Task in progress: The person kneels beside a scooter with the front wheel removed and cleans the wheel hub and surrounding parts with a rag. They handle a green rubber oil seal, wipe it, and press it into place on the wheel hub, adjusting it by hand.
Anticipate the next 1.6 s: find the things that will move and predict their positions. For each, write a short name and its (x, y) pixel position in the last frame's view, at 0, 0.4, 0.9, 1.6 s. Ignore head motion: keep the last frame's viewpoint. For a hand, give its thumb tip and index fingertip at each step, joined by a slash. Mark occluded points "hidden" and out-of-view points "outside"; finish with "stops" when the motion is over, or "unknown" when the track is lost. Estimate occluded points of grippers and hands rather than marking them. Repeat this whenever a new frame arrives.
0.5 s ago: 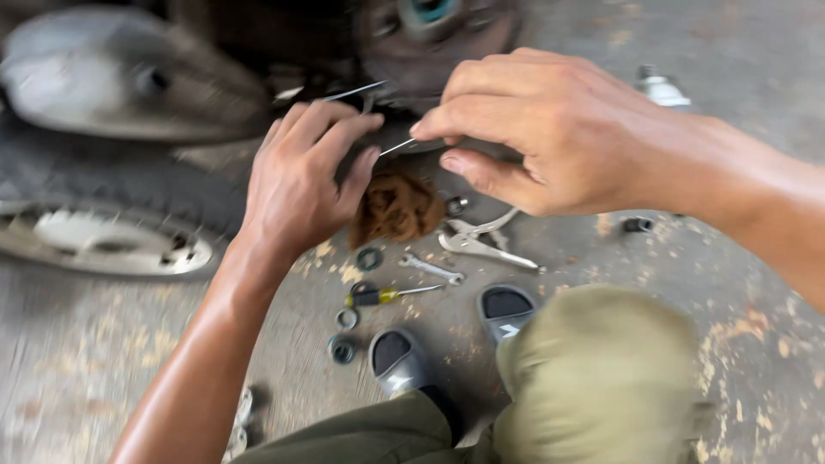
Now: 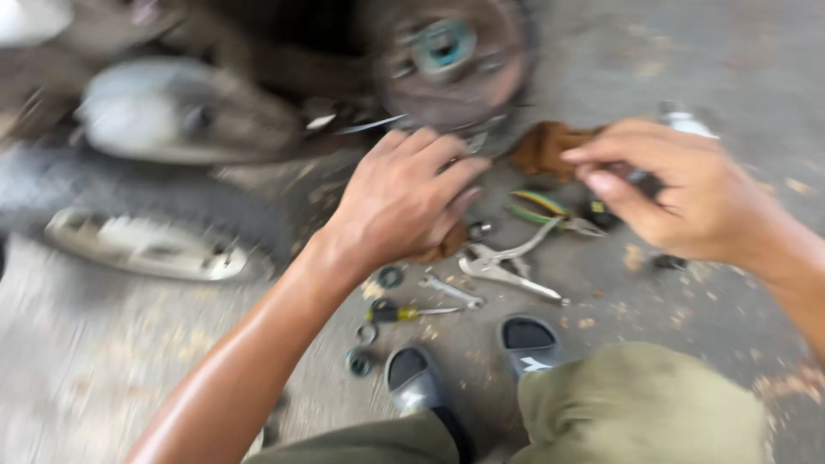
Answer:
thin metal pick with dark handle: (616, 169) (404, 159) hidden hidden
left hand: (471, 191)/(480, 162) (192, 266)/(177, 247) (255, 293)/(245, 267) (440, 148)/(420, 41)
right hand: (600, 184)/(576, 160) (432, 187)/(401, 178) (349, 269)/(332, 263) (460, 67)/outside

